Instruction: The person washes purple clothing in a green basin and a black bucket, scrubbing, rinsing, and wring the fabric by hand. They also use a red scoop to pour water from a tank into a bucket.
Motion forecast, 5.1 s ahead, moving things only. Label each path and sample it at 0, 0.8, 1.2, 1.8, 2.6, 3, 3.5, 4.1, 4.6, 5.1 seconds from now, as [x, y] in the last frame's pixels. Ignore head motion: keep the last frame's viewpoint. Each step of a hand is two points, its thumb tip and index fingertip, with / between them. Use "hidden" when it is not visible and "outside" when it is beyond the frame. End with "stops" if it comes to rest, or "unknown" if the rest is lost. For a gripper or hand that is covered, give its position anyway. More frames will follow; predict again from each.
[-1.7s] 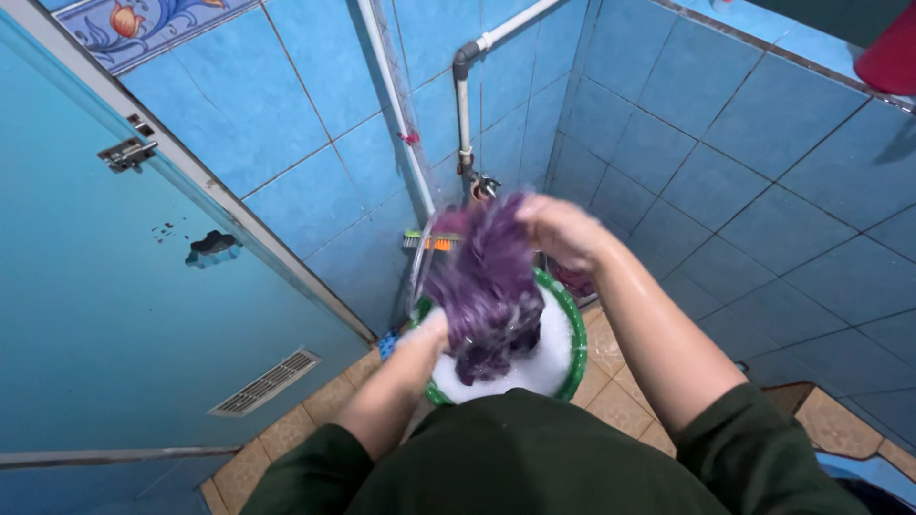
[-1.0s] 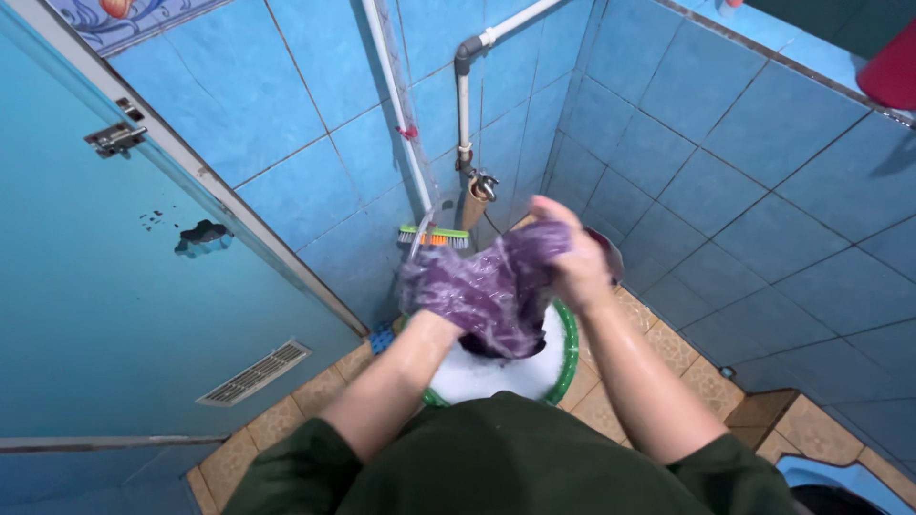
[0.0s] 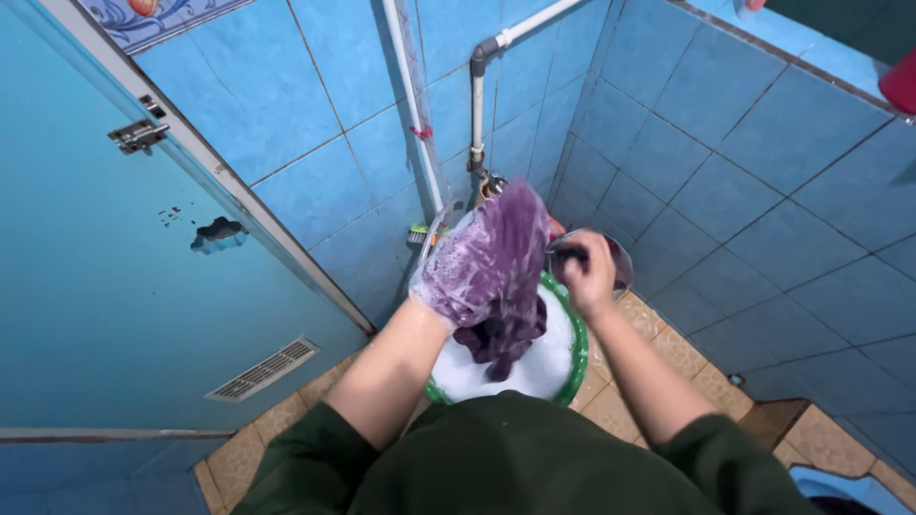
purple garment: [494, 272] [516, 312] [490, 279] [521, 336] [542, 271] [523, 263] [513, 332] [527, 289] [524, 273] [477, 258]
left hand: [503, 245]/[518, 214] [538, 297]/[547, 274] [502, 261]/[495, 229] [525, 250]/[537, 254] [545, 273]/[556, 265] [522, 230]/[528, 222] [517, 258]/[526, 261] [532, 234]/[545, 253] [485, 252]/[525, 268] [414, 211]/[478, 205]
right hand: [562, 259]/[567, 241] [525, 227]/[543, 244] [549, 269]/[544, 257] [485, 290]/[494, 284] [618, 205]/[587, 198] [566, 279]/[576, 265] [490, 268]/[502, 266] [554, 241]/[560, 235] [572, 222]/[577, 204] [530, 303]/[530, 282]

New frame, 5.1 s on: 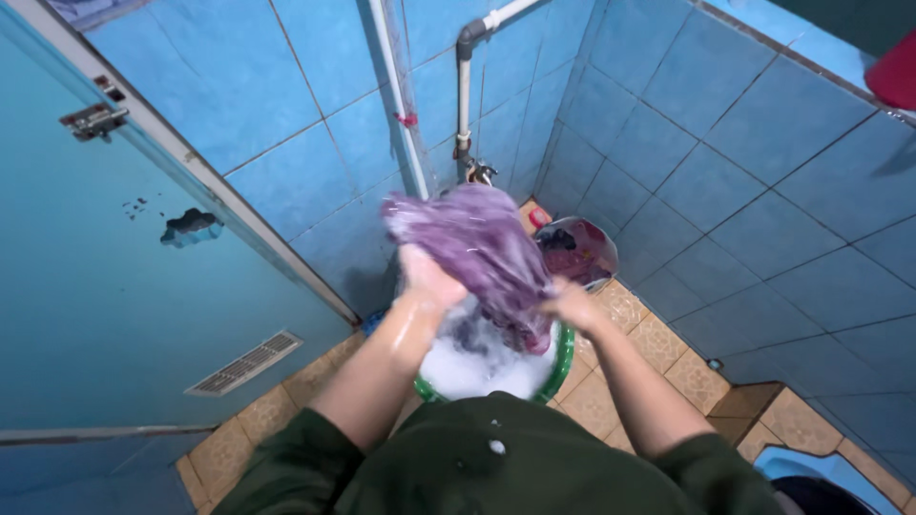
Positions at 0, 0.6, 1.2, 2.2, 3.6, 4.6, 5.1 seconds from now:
purple garment: [479, 257] [527, 298] [511, 312] [528, 309] [473, 248] [454, 249] [442, 187]
left hand: [418, 206]/[485, 204] [533, 249]/[549, 253] [507, 263]/[505, 255] [411, 292]/[435, 257] [506, 240]/[507, 218] [488, 250]/[491, 227] [484, 204]/[484, 204]
right hand: [531, 307]/[532, 284] [533, 238]/[534, 235] [506, 257]/[510, 258] [671, 265]/[666, 248] [479, 290]/[517, 198] [440, 217]/[439, 194] [423, 269]/[470, 201]

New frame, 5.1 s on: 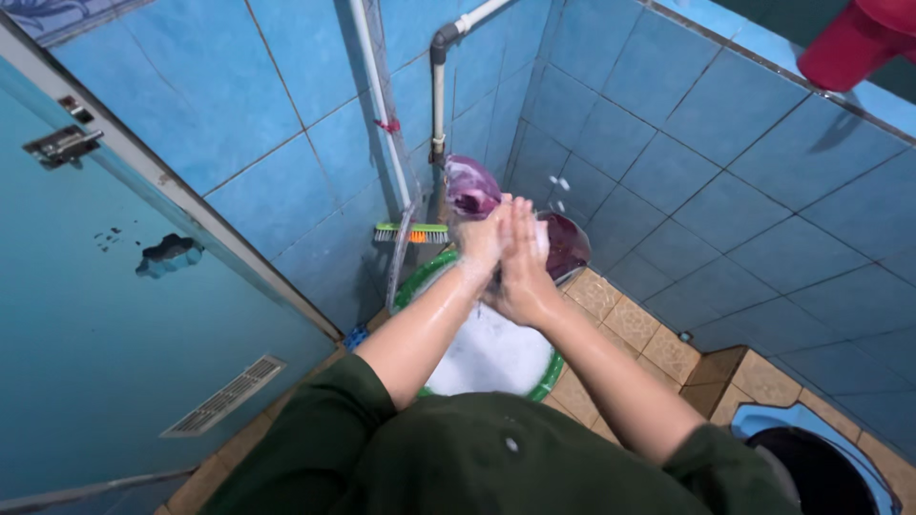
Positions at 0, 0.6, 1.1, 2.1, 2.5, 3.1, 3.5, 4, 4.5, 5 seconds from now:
purple garment: [477, 197] [525, 192] [551, 163] [642, 310] [840, 498] [866, 505] [782, 423] [794, 428] [875, 493] [871, 481]
black plastic bucket: [810, 472] [810, 472] [810, 472] [810, 472] [810, 472] [810, 472] [810, 472] outside outside outside
left hand: [517, 206]/[513, 206] [534, 218]/[535, 188] [533, 199]/[505, 186] [583, 342]/[600, 312] [696, 402]/[699, 380] [801, 460]/[797, 487] [790, 400]/[814, 422] [807, 409]/[828, 427] [880, 471]/[904, 486] [873, 454]/[895, 461]
right hand: [474, 278]/[517, 205] [530, 226]/[527, 196] [517, 213]/[518, 184] [632, 319]/[683, 287] [873, 512]/[888, 500] outside/[888, 507] outside outside outside outside

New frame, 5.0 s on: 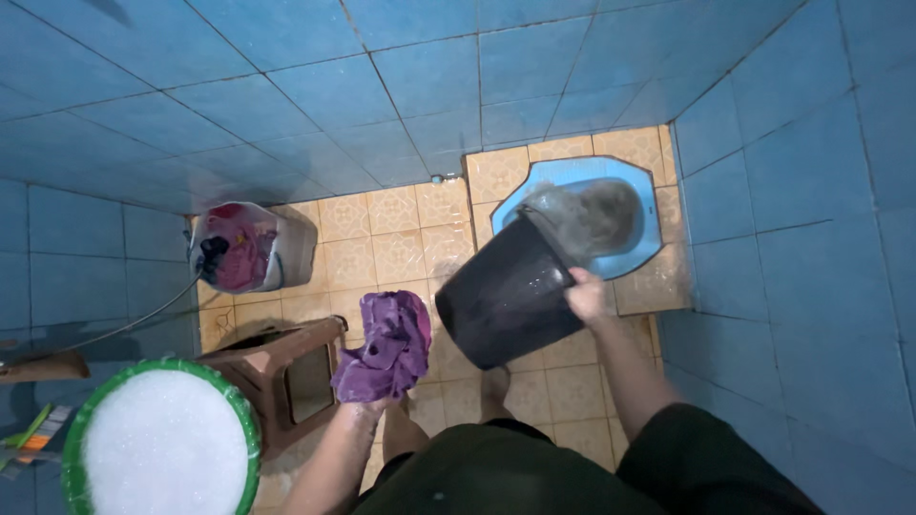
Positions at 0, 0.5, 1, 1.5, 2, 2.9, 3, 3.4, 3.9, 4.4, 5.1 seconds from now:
purple garment: [384, 348] [366, 337] [323, 372] [287, 435] [238, 491] [240, 466] stops
black plastic bucket: [515, 293] [489, 241] [455, 261] [428, 269] [343, 299] [127, 310] [151, 294] [163, 257] [203, 175] [167, 173] [194, 185]
left hand: [376, 320]/[392, 309] [359, 311]/[373, 297] [301, 358]/[312, 340] [255, 428]/[261, 407] [184, 506]/[182, 486] [138, 348]/[136, 347] [141, 341]/[136, 339] [156, 306]/[146, 298] [198, 257]/[190, 257] [181, 272]/[168, 276] [193, 273]/[179, 275]
right hand: [573, 291]/[565, 272] [588, 271]/[577, 239] [539, 263]/[525, 234] [442, 275]/[440, 255] [379, 299]/[369, 289] [227, 327]/[194, 322] [206, 300]/[151, 264] outside outside outside outside

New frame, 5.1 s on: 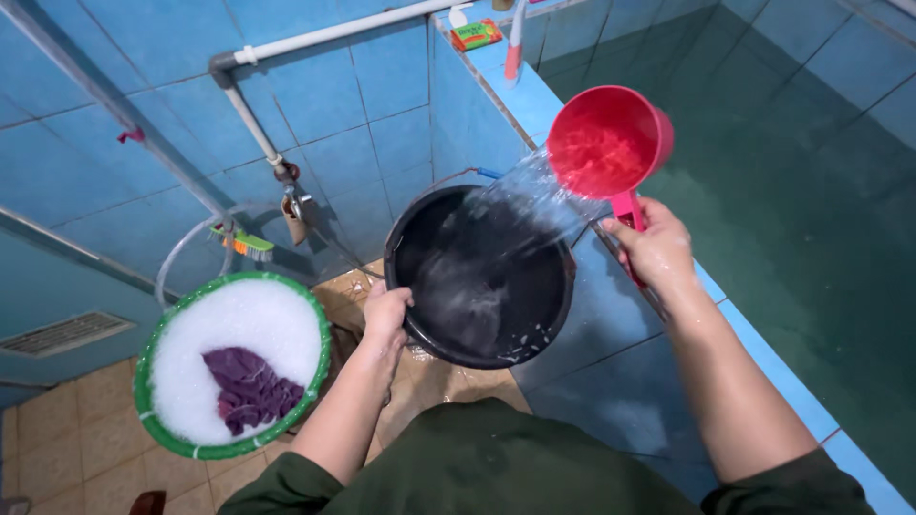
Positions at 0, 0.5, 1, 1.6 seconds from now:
black plastic bucket: [479, 278] [439, 307] [429, 306] [389, 283]
red plastic scoop: [608, 142] [601, 144] [558, 138] [558, 138]
left hand: [409, 293]/[405, 286] [383, 320]/[378, 315] [366, 319]/[365, 297] [321, 310]/[316, 290]
right hand: [605, 222]/[614, 205] [621, 168]/[608, 178] [425, 294]/[429, 278] [382, 292]/[389, 276]

